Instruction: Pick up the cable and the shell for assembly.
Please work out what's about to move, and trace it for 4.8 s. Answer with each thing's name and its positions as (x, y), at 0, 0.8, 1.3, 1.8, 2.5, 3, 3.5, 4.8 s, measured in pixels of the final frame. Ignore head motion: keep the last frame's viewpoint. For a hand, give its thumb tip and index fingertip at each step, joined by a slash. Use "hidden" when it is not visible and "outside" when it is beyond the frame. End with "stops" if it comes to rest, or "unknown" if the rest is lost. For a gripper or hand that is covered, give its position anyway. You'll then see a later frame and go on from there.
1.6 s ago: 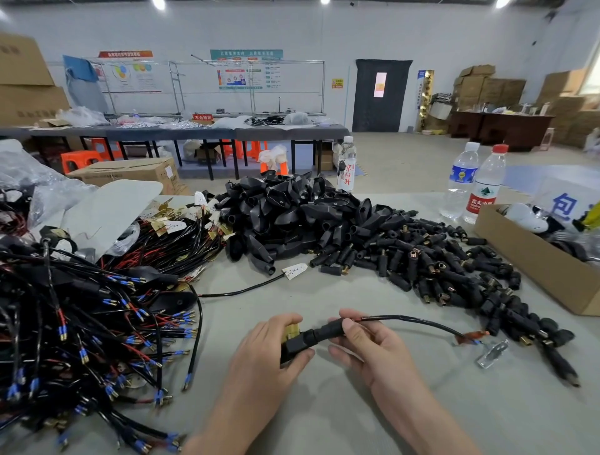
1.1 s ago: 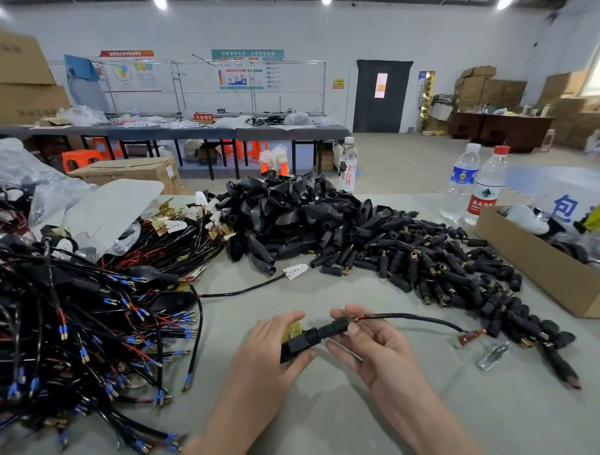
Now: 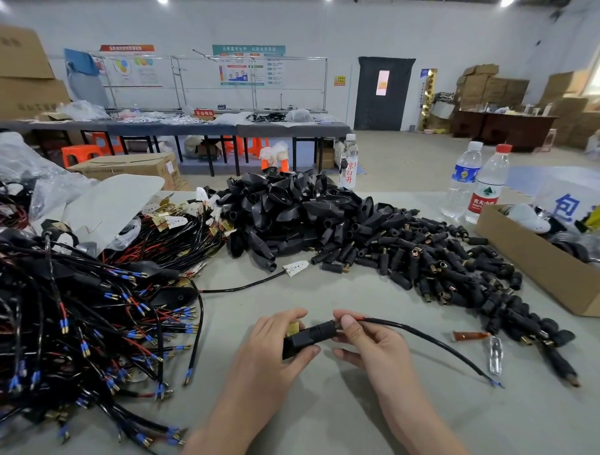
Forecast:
left hand: (317, 351)/(309, 315) (300, 335)/(298, 344) (292, 312)/(295, 329) (288, 310)/(293, 325) (284, 311)/(290, 320) (298, 324)/(297, 310) (318, 337)/(317, 330) (104, 247)/(118, 229)
right hand: (343, 318)/(332, 317) (363, 314)/(349, 311) (355, 315)/(339, 310) (355, 317)/(338, 312) (353, 318)/(340, 314) (338, 321)/(326, 317) (333, 325)/(320, 327) (233, 289)/(213, 276)

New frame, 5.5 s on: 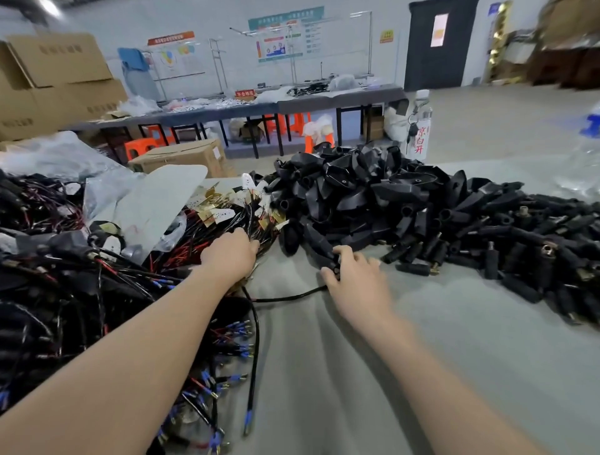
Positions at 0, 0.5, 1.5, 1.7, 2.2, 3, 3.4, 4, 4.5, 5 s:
black cable with LED board and red and black leads: hidden (227, 201) (277, 283) (319, 351) (315, 342) (311, 346) (313, 346) (300, 353) (362, 377) (403, 361)
black plastic lamp shell: hidden (342, 268) (436, 346) (449, 372) (427, 377) (422, 382) (434, 361) (426, 361) (404, 392) (398, 370)
left hand: (254, 239)/(240, 247) (233, 180)/(232, 200) (312, 258)/(340, 262) (347, 339)/(364, 328) (321, 335)/(329, 322) (329, 339)/(338, 320) (327, 338)/(342, 323) (342, 339)/(347, 342) (417, 379)/(416, 386) (376, 358)/(378, 364)
right hand: (328, 263)/(337, 248) (340, 269)/(335, 265) (472, 365)/(470, 344) (483, 394)/(483, 376) (460, 398)/(459, 381) (458, 406)/(453, 383) (469, 395)/(470, 366) (475, 390)/(471, 358) (460, 391)/(434, 377) (481, 377)/(458, 372)

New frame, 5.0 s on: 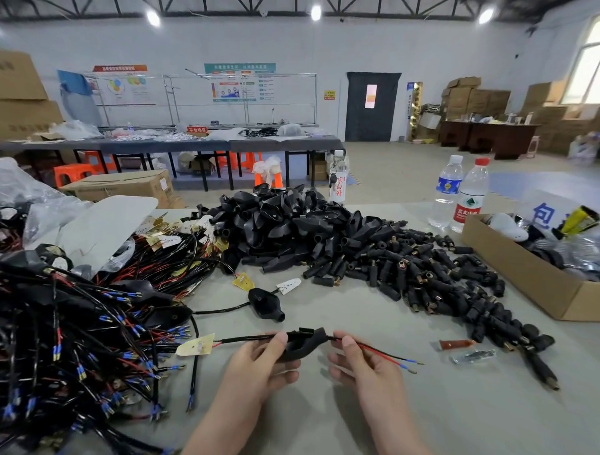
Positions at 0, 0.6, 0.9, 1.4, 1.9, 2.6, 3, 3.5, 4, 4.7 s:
black cable with LED board and red and black leads: (300, 336) (337, 329) (332, 333) (352, 338) (364, 334) (378, 338) (384, 333) stops
black plastic lamp shell: (298, 344) (287, 340) (288, 338) (298, 343) (316, 344) (311, 346) (309, 346) (310, 346) (311, 343) (311, 341)
left hand: (283, 337)/(285, 343) (276, 333)/(280, 333) (276, 333)/(278, 328) (293, 339)/(295, 342) (265, 334)/(270, 334) (290, 345)/(294, 331) (297, 337)/(304, 327) (296, 342)/(300, 325) (301, 347)/(301, 323) (303, 345)/(301, 325)
right hand: (344, 339)/(331, 337) (379, 324)/(364, 320) (344, 331)/(334, 327) (340, 337)/(329, 337) (361, 329)/(351, 333) (347, 335)/(342, 331) (343, 331)/(334, 330) (345, 334)/(336, 335) (352, 332)/(348, 333) (350, 334)/(340, 331)

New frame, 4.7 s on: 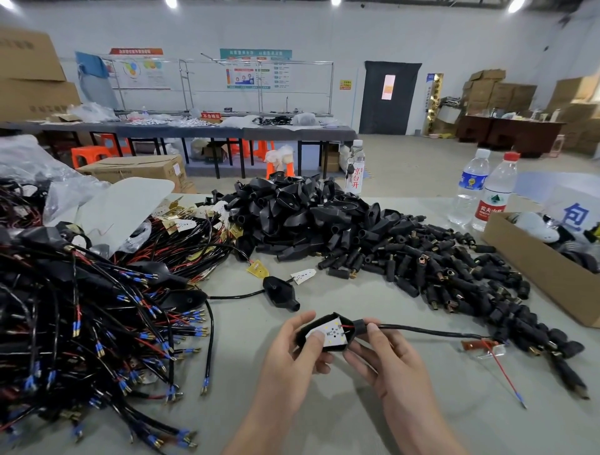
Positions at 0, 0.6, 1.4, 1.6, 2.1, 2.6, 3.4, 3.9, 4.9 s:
black cable with LED board and red and black leads: (408, 328) (407, 326) (405, 332) (394, 337) (324, 339) (307, 357) (300, 356) (297, 356) (302, 355)
black plastic lamp shell: (327, 333) (317, 328) (316, 334) (299, 339) (246, 345) (233, 354) (225, 355) (230, 349) (241, 347)
black rubber stem with threaded metal tip: hidden hidden hidden hidden hidden hidden (416, 306) (400, 319) (395, 316)
left hand: (318, 337)/(317, 317) (308, 332)/(312, 315) (302, 334)/(311, 321) (284, 336)/(297, 325) (364, 338)/(365, 315) (339, 323)/(356, 308) (339, 318)/(325, 336) (340, 320)/(327, 339) (339, 314)/(332, 332)
right hand: (368, 329)/(358, 325) (401, 317)/(376, 309) (370, 326)/(348, 327) (355, 330)/(338, 330) (362, 326)/(346, 325) (435, 319)/(434, 295) (419, 301)/(409, 301) (405, 310)/(387, 313) (401, 309)/(384, 309)

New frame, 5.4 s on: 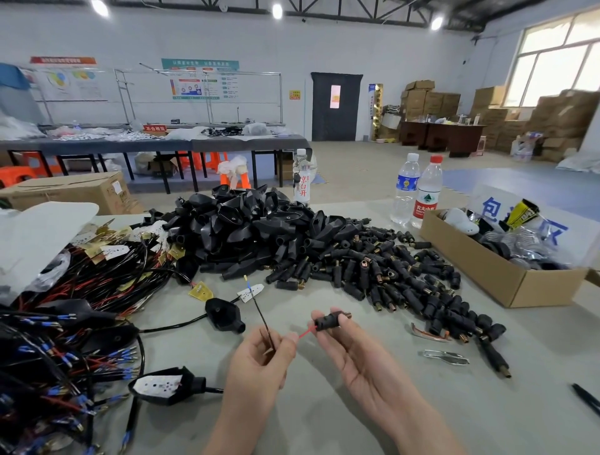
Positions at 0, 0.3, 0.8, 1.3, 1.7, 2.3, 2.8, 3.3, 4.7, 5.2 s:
black cable with LED board and red and black leads: (242, 383) (241, 388) (249, 376) (242, 366) (240, 346) (238, 345) (238, 352) (238, 354) (245, 365) (243, 364)
black plastic lamp shell: (167, 387) (164, 387) (166, 386) (167, 387) (171, 384) (170, 384) (168, 384) (167, 385) (157, 384) (155, 386)
black rubber stem with threaded metal tip: (329, 322) (318, 336) (328, 330) (330, 337) (332, 336) (332, 336) (335, 335) (334, 332) (321, 337) (322, 341)
left hand: (291, 336)/(278, 353) (295, 336)/(283, 349) (262, 318)/(280, 322) (270, 328)/(278, 327) (291, 357)/(284, 365) (289, 357)/(283, 363) (285, 351)/(283, 362) (288, 352)/(285, 364) (295, 349)/(296, 353) (304, 346)/(304, 354)
right hand: (335, 321)/(323, 313) (329, 324)/(308, 321) (340, 320)/(320, 313) (341, 317)/(322, 309) (347, 319)/(325, 312) (347, 318)/(325, 312) (350, 319)/(329, 313) (351, 316)/(331, 308) (339, 319)/(317, 312) (342, 327)/(322, 319)

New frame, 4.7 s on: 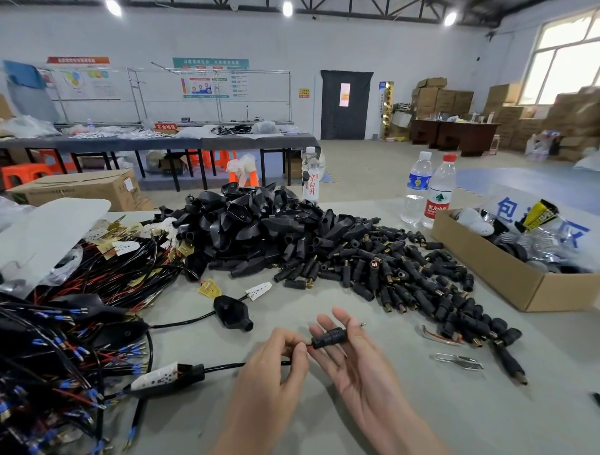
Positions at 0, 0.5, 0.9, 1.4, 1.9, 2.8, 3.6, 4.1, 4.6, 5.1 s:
black cable with LED board and red and black leads: (253, 364) (251, 362) (251, 366) (250, 369) (249, 375) (263, 366) (336, 335) (341, 332) (348, 330) (349, 330)
black plastic lamp shell: (167, 380) (164, 382) (164, 381) (163, 380) (164, 380) (161, 381) (223, 371) (232, 366) (248, 362) (248, 361)
black rubber stem with threaded metal tip: (330, 338) (331, 341) (332, 340) (331, 339) (329, 338) (309, 346) (308, 347) (307, 346) (301, 347) (300, 347)
left hand: (304, 349)/(305, 353) (313, 346)/(313, 354) (311, 347)/(307, 346) (315, 350)/(311, 349) (310, 348)/(310, 353) (309, 351)/(309, 342) (303, 352)/(301, 352) (298, 353)/(297, 349) (297, 353)/(297, 348) (294, 347)/(297, 340)
right hand: (348, 320)/(326, 312) (351, 328)/(331, 319) (353, 328)/(333, 321) (350, 327)/(327, 322) (347, 323)/(323, 317) (354, 318)/(332, 318) (367, 319)/(349, 322) (324, 336)/(317, 334) (362, 320)/(352, 326) (335, 328)/(327, 333)

